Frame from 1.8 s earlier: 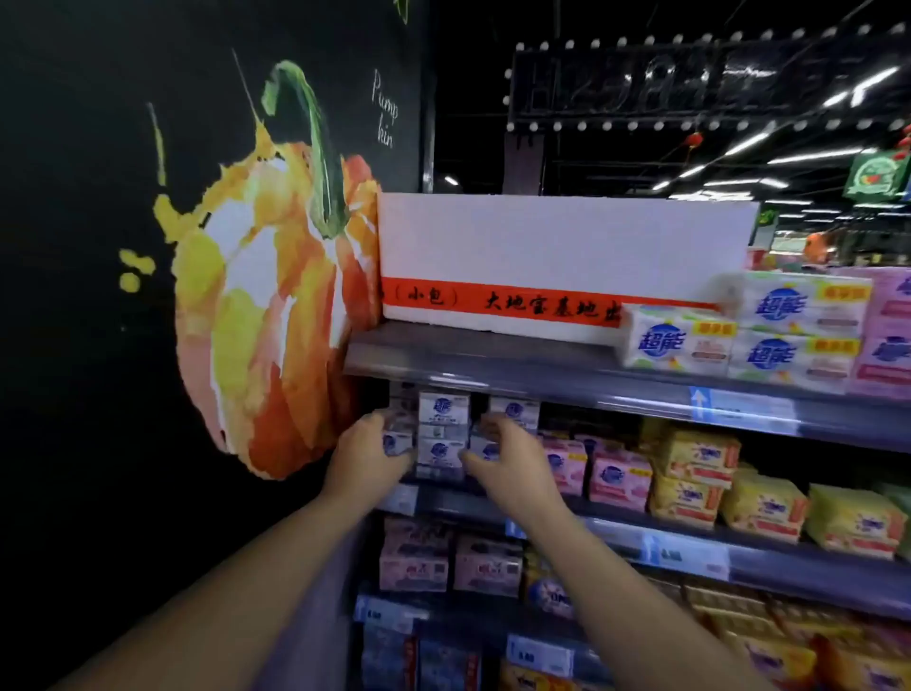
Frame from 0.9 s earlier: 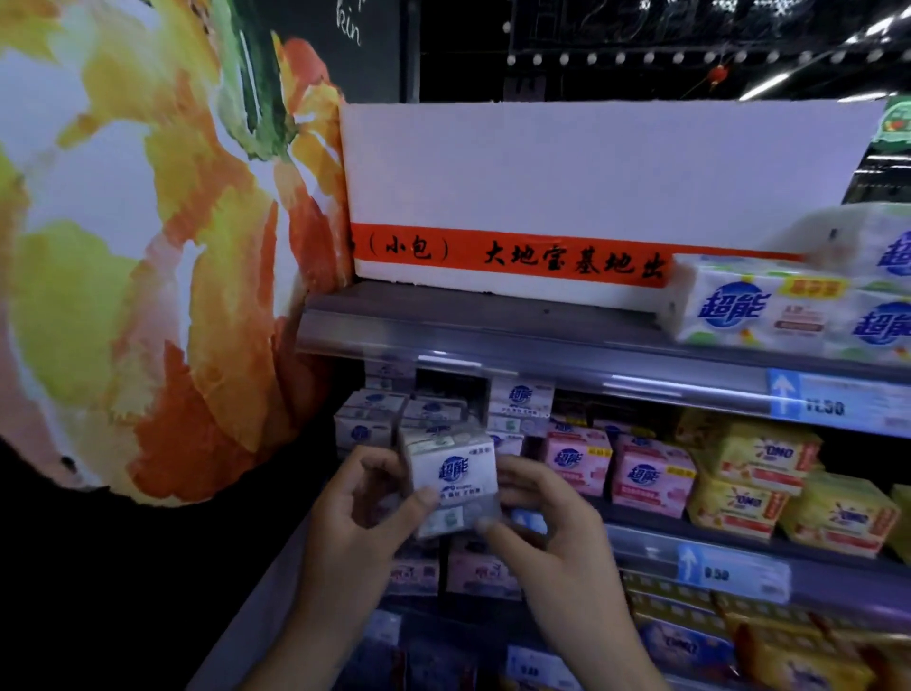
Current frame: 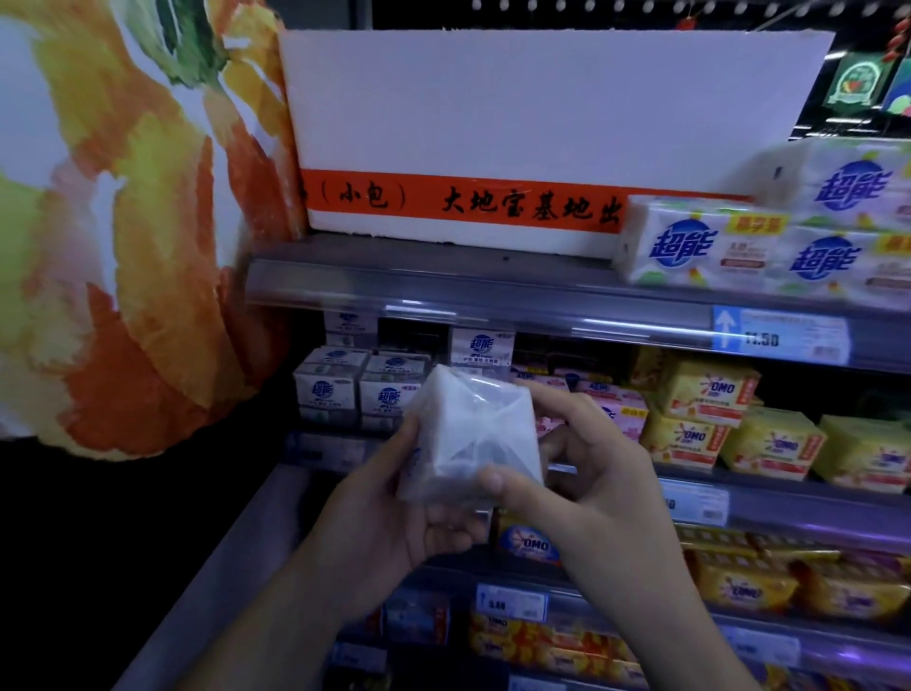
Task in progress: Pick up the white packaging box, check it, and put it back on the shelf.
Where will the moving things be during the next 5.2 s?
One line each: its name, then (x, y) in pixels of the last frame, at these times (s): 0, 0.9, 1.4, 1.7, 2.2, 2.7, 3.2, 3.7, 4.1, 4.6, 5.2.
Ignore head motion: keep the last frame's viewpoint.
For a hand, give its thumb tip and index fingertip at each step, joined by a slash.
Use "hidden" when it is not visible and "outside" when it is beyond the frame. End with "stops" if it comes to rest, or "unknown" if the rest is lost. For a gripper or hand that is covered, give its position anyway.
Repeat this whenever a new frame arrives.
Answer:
white soap box: (473, 439) (510, 428) (384, 370) (383, 357) (389, 349) stops
white soap box: (481, 352) (481, 352) (481, 352) (481, 352) (481, 352) (481, 352) (526, 428) (549, 456) (519, 459) (513, 442) (529, 443)
left hand: (424, 411)/(494, 442) (506, 485)/(461, 386) (368, 396)/(360, 367) (364, 380)/(353, 345) (378, 364)/(363, 353) (483, 405)/(441, 340) (524, 456)/(485, 406) (547, 507)/(525, 416) (517, 508)/(505, 407) (513, 480)/(488, 396) (504, 493)/(490, 399)
right hand: (485, 475)/(500, 386) (553, 441)/(524, 398) (411, 391)/(419, 360) (413, 388)/(415, 350) (405, 409)/(416, 350) (503, 398)/(495, 347) (535, 458)/(563, 402) (584, 510)/(588, 427) (561, 486)/(584, 402) (568, 454)/(549, 431) (545, 491)/(573, 459)

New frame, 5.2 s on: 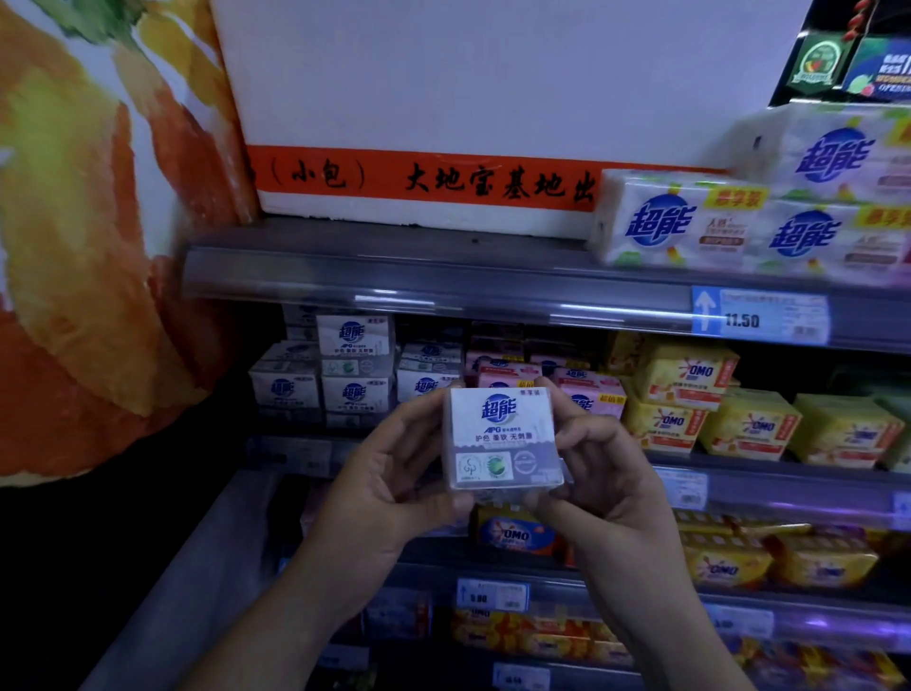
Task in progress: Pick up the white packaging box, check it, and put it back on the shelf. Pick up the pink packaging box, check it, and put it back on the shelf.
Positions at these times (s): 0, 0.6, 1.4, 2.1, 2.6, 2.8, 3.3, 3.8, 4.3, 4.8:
white soap box: (503, 440) (482, 446) (438, 353) (430, 345) stops
pink soap box: (510, 376) (510, 376) (510, 376) (510, 376) (514, 388) (514, 386) (548, 417) (604, 460) (593, 453) (623, 465)
left hand: (477, 495)/(460, 394) (502, 492)/(446, 421) (424, 419)/(432, 362) (416, 423)/(409, 347) (512, 446)/(487, 371) (502, 437)/(486, 369) (531, 471)/(505, 392) (585, 512)/(561, 398) (582, 515)/(562, 400) (574, 490)/(569, 434)
right hand: (521, 491)/(549, 456) (531, 462)/(516, 434) (469, 380)/(473, 335) (477, 411)/(471, 354) (530, 444)/(539, 384) (541, 441)/(539, 380) (561, 462)/(570, 397) (636, 464)/(620, 411) (618, 474)/(617, 394) (636, 498)/(654, 435)

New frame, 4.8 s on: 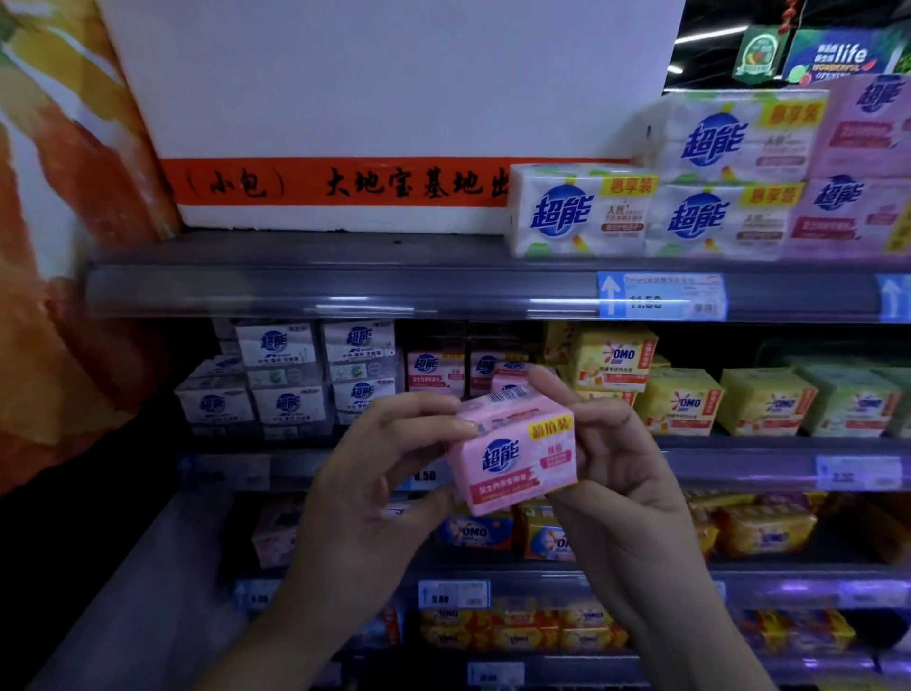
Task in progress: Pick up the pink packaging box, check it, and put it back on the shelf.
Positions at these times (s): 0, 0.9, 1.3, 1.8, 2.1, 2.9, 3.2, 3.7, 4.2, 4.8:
pink soap box: (512, 450) (478, 421) (479, 423) (441, 404) (439, 396) stops
pink soap box: (515, 382) (515, 382) (515, 382) (515, 382) (515, 382) (515, 382) (522, 390) (526, 397) (498, 444) (549, 527)
left hand: (475, 480)/(472, 424) (473, 455)/(426, 389) (462, 459)/(458, 400) (417, 448)/(408, 384) (419, 450)/(410, 382) (461, 460)/(453, 393) (522, 433)/(502, 371) (520, 445)/(498, 385) (494, 500)/(469, 400) (482, 539)/(498, 498)
right hand: (540, 481)/(557, 419) (521, 431)/(515, 414) (505, 448)/(509, 437) (470, 436)/(470, 393) (460, 437)/(466, 382) (543, 455)/(539, 410) (543, 448)/(540, 401) (547, 443)/(555, 382) (544, 478)/(541, 418) (577, 551)/(593, 476)

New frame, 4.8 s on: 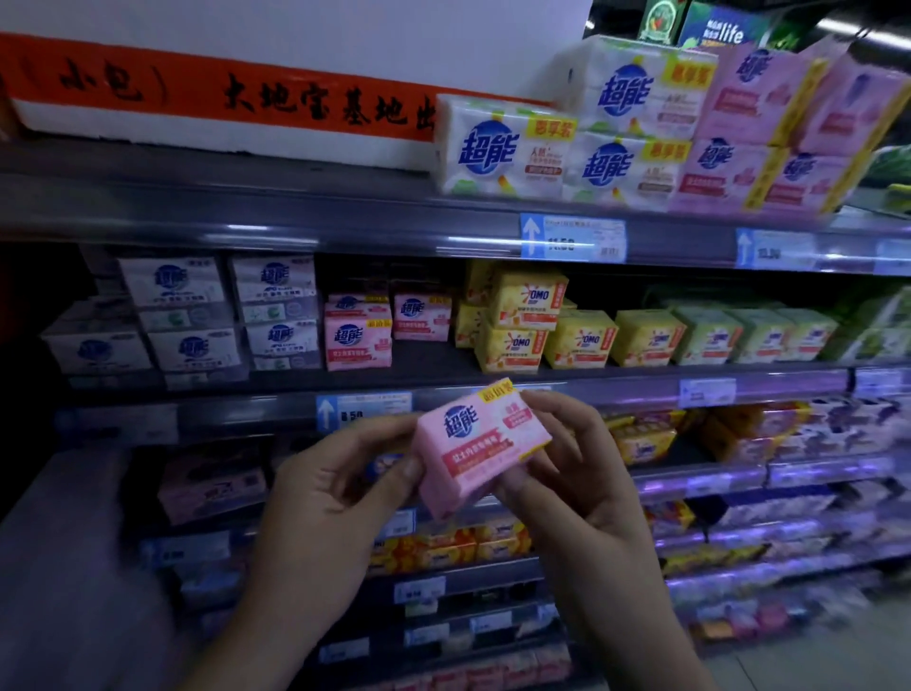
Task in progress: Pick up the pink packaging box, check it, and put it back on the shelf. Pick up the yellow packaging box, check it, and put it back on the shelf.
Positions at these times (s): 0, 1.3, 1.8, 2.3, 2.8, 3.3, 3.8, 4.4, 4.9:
pink soap box: (480, 445) (545, 384) (475, 355) (437, 341) (428, 336) stops
yellow OMO soap box: (527, 298) (527, 298) (527, 298) (527, 298) (527, 298) (530, 302) (596, 355) (588, 410) (614, 430)
left hand: (418, 461)/(434, 422) (558, 378)/(518, 342) (464, 365)/(447, 327) (425, 382)/(416, 321) (420, 387)/(410, 335) (520, 347)/(494, 283) (609, 395)/(561, 329) (598, 438)/(539, 359) (649, 460)/(588, 361)
right hand: (503, 463)/(516, 399) (601, 374)/(584, 351) (506, 370)/(523, 343) (460, 360)/(461, 315) (455, 375)/(454, 328) (561, 337)/(561, 281) (632, 391)/(640, 343) (620, 433)/(620, 351) (647, 430)/(604, 394)

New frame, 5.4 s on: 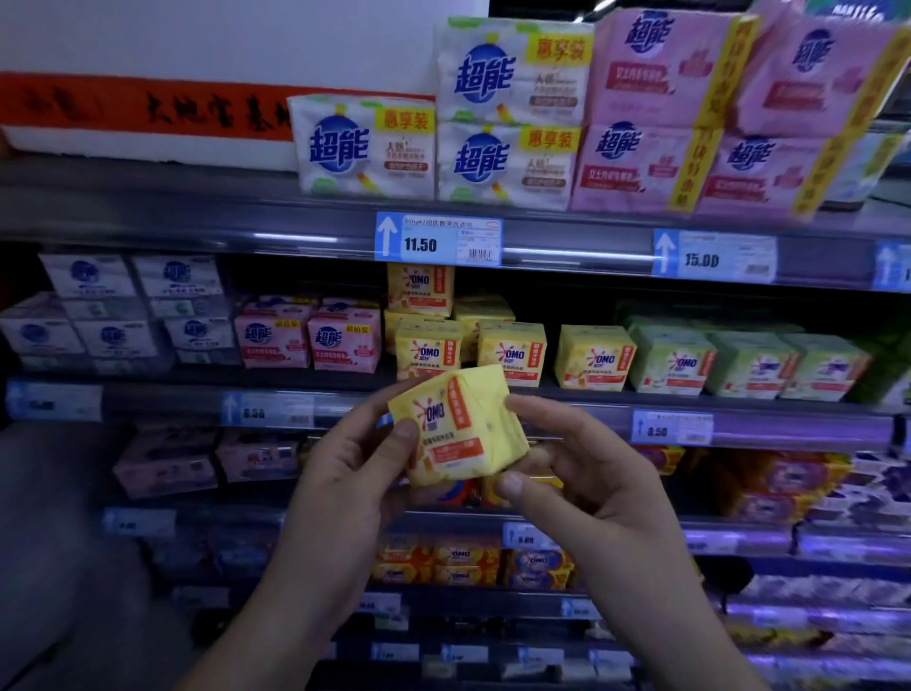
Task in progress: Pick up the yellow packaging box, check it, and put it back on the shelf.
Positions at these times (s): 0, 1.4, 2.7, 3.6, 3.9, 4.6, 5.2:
yellow OMO soap box: (458, 425) (435, 311) (428, 305) stops
yellow OMO soap box: (511, 352) (511, 352) (544, 367) (603, 433) (561, 433) (477, 453) (524, 432)
left hand: (408, 425)/(421, 383) (400, 320)/(400, 285) (553, 402)/(519, 326) (625, 490)/(568, 382) (556, 485)/(517, 393) (425, 445)/(450, 423) (517, 481)/(485, 371)
right hand: (507, 484)/(509, 405) (466, 348)/(458, 302) (567, 409)/(590, 335) (659, 453)/(662, 393) (593, 479)/(616, 420) (483, 530)/(518, 423) (569, 439)/(560, 435)

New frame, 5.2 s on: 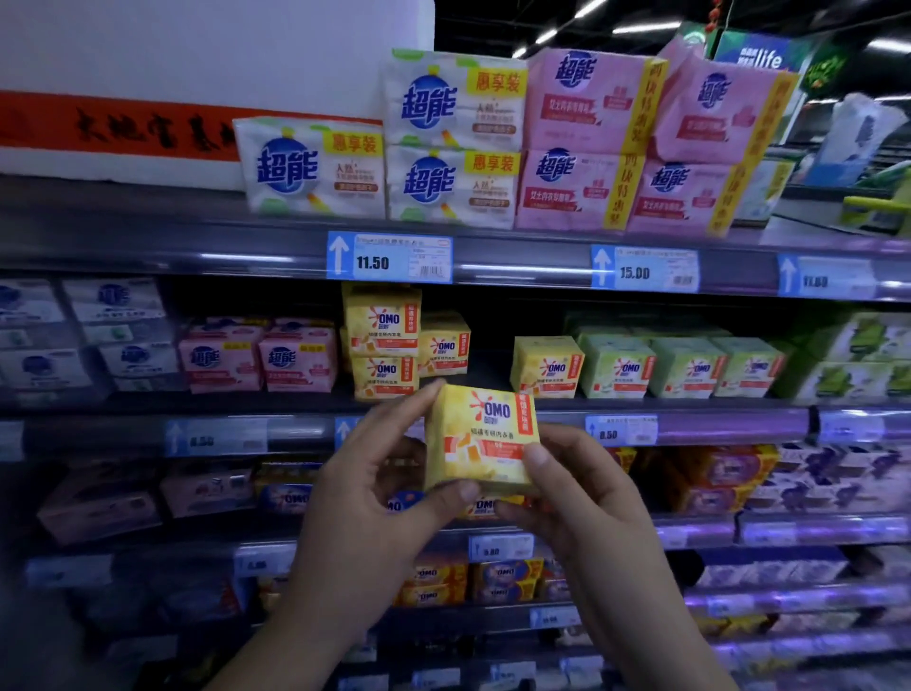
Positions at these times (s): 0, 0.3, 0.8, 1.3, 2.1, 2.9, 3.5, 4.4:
yellow OMO soap box: (483, 439) (509, 406) (484, 382) (473, 360) (466, 364) stops
yellow OMO soap box: (547, 366) (547, 366) (547, 366) (547, 366) (547, 366) (616, 405) (664, 433) (637, 418)
left hand: (477, 485)/(442, 381) (497, 450)/(479, 389) (470, 404)/(450, 374) (458, 392)/(449, 351) (565, 408)/(528, 341) (678, 420)/(617, 359) (688, 443)/(659, 362) (607, 402)/(633, 402)
right hand: (524, 441)/(516, 439) (540, 422)/(551, 400) (550, 389)/(524, 368) (539, 355)/(494, 354) (596, 379)/(585, 363) (671, 424)/(662, 382) (736, 449)/(738, 374) (695, 450)/(701, 399)

